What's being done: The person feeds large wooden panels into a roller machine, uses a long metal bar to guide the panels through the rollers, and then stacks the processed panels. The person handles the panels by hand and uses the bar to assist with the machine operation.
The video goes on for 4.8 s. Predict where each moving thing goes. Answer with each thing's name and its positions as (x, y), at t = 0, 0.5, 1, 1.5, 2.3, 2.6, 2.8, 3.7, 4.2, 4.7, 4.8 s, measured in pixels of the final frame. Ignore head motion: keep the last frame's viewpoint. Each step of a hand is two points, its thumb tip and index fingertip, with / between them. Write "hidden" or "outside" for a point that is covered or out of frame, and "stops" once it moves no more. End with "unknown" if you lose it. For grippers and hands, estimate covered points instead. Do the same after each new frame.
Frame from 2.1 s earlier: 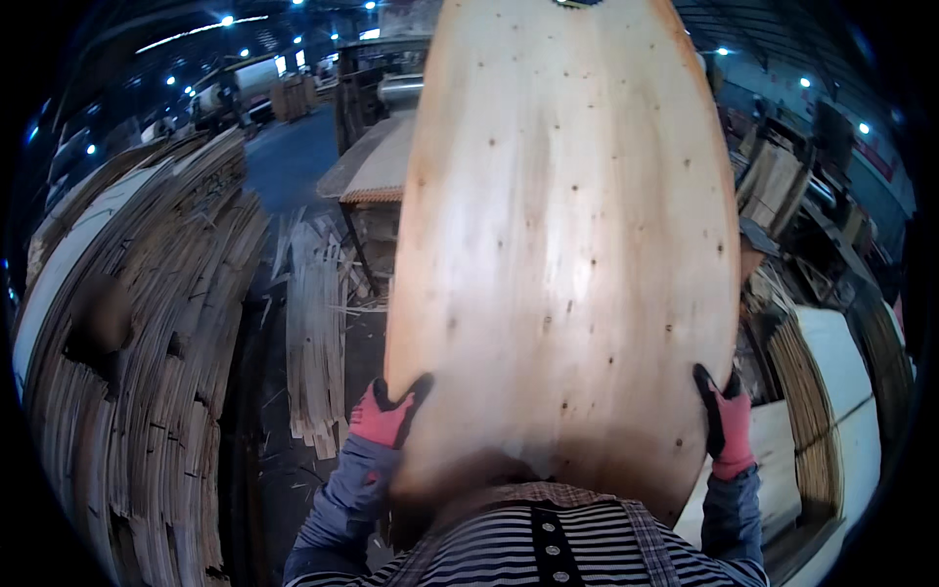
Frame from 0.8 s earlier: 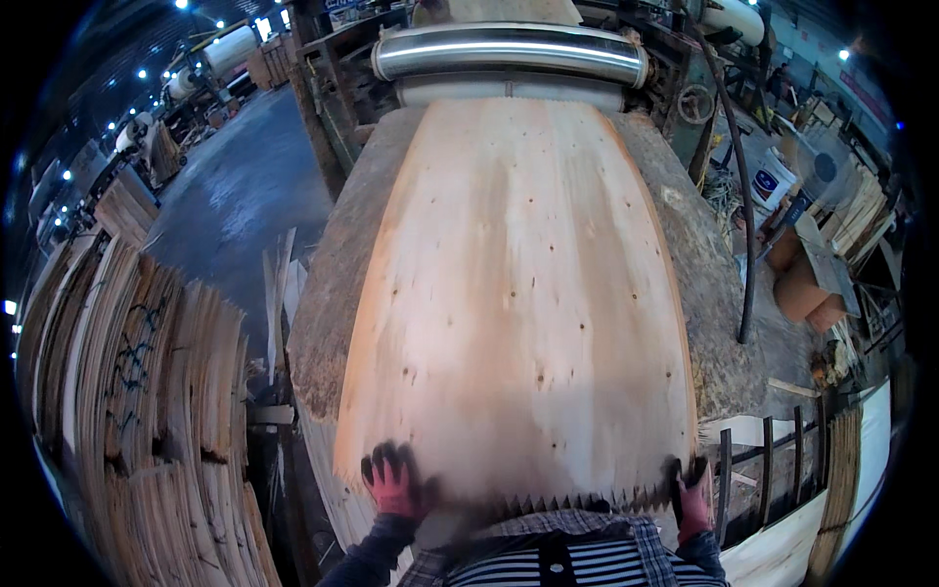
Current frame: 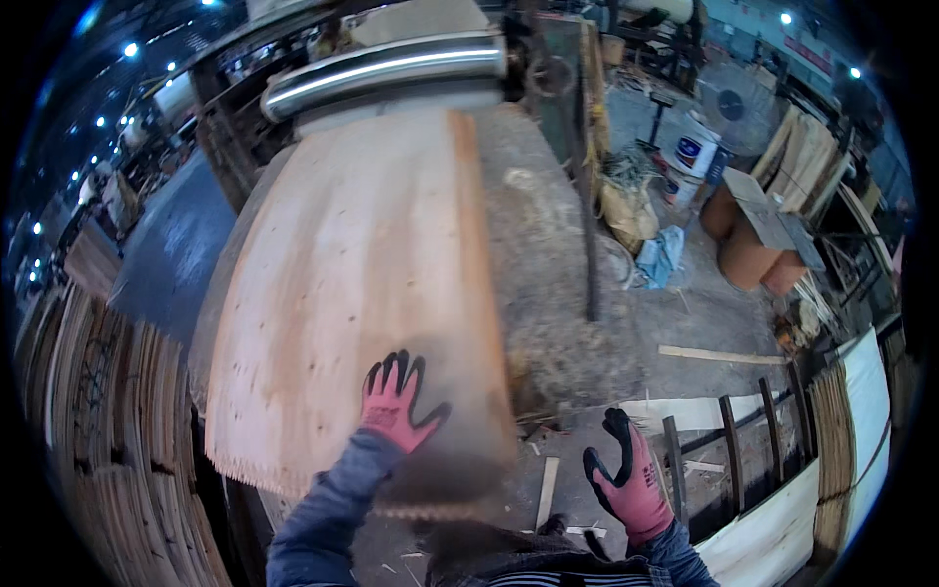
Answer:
wood veneer sheet: (359, 286) (405, 286) (229, 393) (195, 275) (187, 184) (187, 184) (187, 184) hidden hidden hidden hidden
wood veneer sheet: hidden hidden hidden (278, 442) (269, 308) (129, 305) (89, 337) (193, 207) (166, 205) stops
wood veneer sheet: hidden hidden hidden hidden hidden hidden hidden (237, 347) (148, 317) (101, 352) (113, 331)
left hand: (427, 412)/(401, 361) (466, 358)/(434, 333) (256, 485)/(233, 467) (249, 438)/(237, 432) (231, 444)/(229, 435) (219, 428)/(217, 414) (187, 408)/(192, 386) (208, 437)/(211, 431) (202, 408)/(213, 403) (199, 438)/(211, 419) (233, 428)/(238, 415)
right hand: (592, 476)/(625, 425) (634, 449)/(652, 400) (351, 411)/(353, 366) (321, 384)/(335, 345) (287, 289)/(293, 251) (297, 474)/(297, 420) (307, 495)/(310, 446) (297, 265)/(294, 242) (311, 507)/(305, 456) (245, 528)/(243, 502) (242, 479)/(234, 448)

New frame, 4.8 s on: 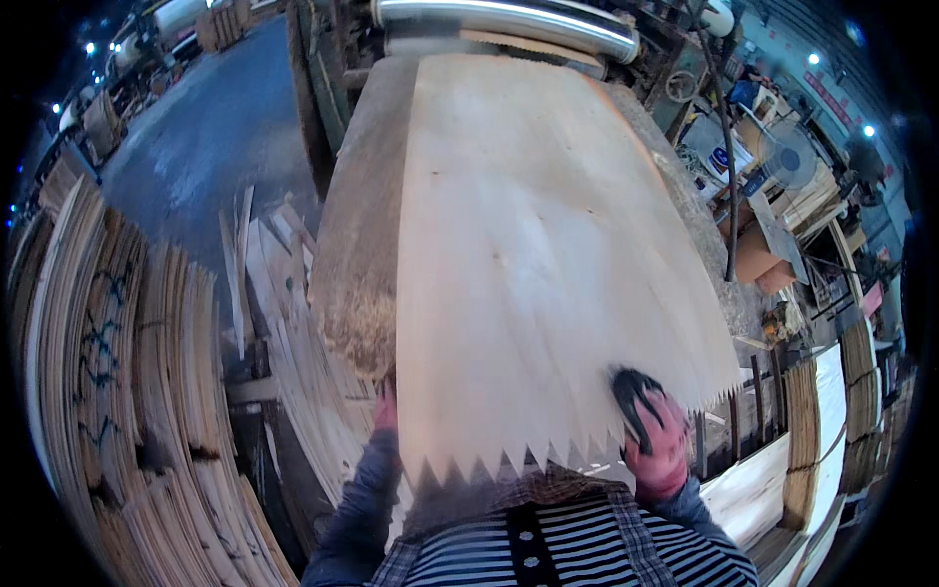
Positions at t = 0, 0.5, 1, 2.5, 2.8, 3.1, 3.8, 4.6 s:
wood veneer sheet: (543, 242) (547, 116) (527, 67) hidden hidden hidden hidden hidden
wood veneer sheet: hidden (547, 276) (555, 178) (554, 78) (539, 65) (539, 65) hidden hidden
wood veneer sheet: hidden hidden hidden (546, 287) (563, 250) (575, 290) (583, 139) (550, 71)
wood veneer sheet: hidden hidden hidden hidden hidden hidden (566, 317) (594, 211)
left hand: (426, 392)/(416, 373) (420, 414)/(409, 405) (436, 380)/(446, 369) (431, 398)/(405, 373) (492, 389)/(477, 325) (512, 390)/(484, 306) (438, 397)/(411, 379) (432, 394)/(412, 357)
right hand: (629, 435)/(634, 400) (553, 208)/(555, 183) (562, 426)/(550, 356) (525, 239)/(530, 199) (573, 453)/(584, 392) (661, 417)/(680, 379) (615, 263)/(620, 234) (573, 366)/(583, 321)

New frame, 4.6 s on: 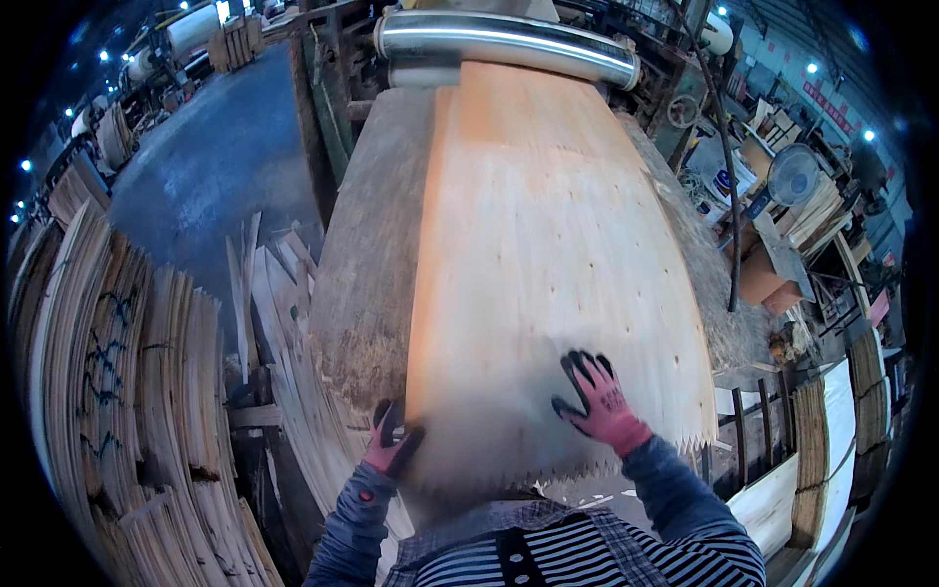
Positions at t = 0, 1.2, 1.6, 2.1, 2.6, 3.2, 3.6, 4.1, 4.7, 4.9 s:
wood veneer sheet: (558, 279) (534, 145) (527, 119) (527, 119) hidden hidden hidden hidden hidden hidden
wood veneer sheet: hidden (524, 324) (555, 295) (555, 408) (553, 202) (528, 152) (528, 152) hidden hidden hidden
wood veneer sheet: hidden hidden hidden (444, 395) (538, 402) (533, 309) (525, 395) (526, 215) (519, 121) (519, 121)
wood veneer sheet: hidden hidden hidden hidden hidden hidden (441, 393) (541, 407) (541, 292) (555, 293)
left hand: (422, 435)/(402, 399) (397, 448)/(385, 430) (421, 427)/(430, 414) (550, 552)/(570, 506) (426, 450)/(399, 430) (430, 458)/(419, 429) (544, 520)/(559, 477) (437, 471)/(410, 441) (419, 454)/(414, 437) (474, 443)/(480, 427)
right hand: (563, 408)/(572, 363) (550, 228)/(554, 204) (550, 407)/(558, 347) (653, 519)/(663, 497) (579, 333)/(577, 303) (536, 330)/(544, 285) (633, 513)/(659, 476) (578, 344)/(584, 319) (514, 333)/(520, 283) (558, 495)/(561, 443)

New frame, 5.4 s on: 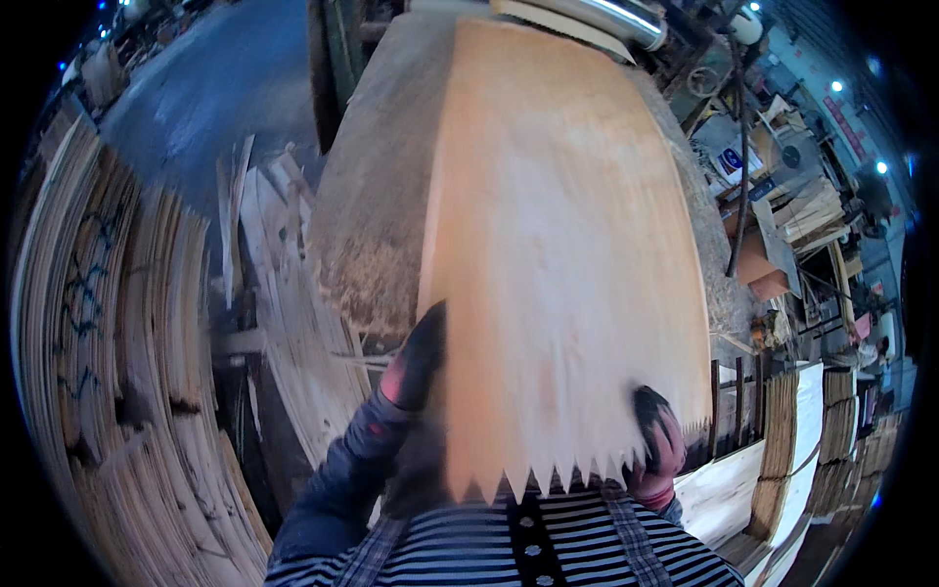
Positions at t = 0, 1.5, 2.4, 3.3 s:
wood veneer sheet: (565, 242) (556, 32) hidden hidden
wood veneer sheet: hidden (596, 262) (585, 77) (571, 15)
wood veneer sheet: hidden (458, 264) (553, 248) (573, 206)
left hand: (456, 371)/(452, 339) (507, 426)/(530, 402) (418, 386)/(406, 362) (459, 389)/(434, 349)
right hand: (629, 455)/(650, 416) (643, 458)/(668, 425) (549, 168)/(563, 141) (633, 399)/(652, 365)

